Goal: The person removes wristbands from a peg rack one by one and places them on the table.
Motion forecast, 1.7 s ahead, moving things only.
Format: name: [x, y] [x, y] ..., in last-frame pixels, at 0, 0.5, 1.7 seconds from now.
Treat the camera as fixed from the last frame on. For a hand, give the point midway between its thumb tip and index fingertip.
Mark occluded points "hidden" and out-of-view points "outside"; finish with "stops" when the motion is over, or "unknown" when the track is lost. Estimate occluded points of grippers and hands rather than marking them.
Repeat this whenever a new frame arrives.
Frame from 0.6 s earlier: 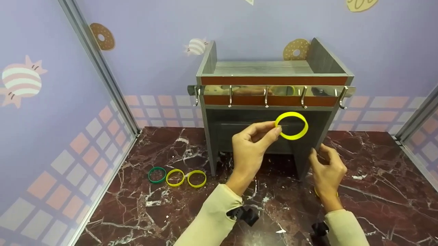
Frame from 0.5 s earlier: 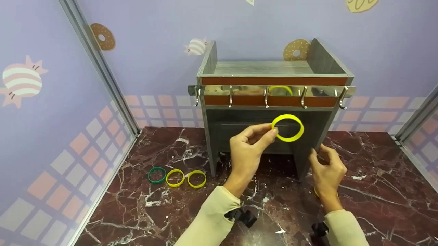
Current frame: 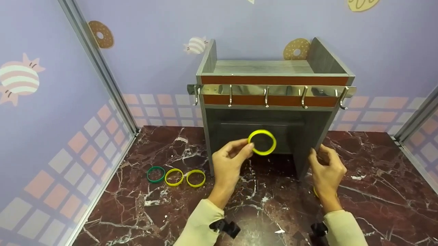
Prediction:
yellow wristband: [262, 142] [231, 159] [157, 191]
left hand: [248, 140] [217, 159] [147, 189]

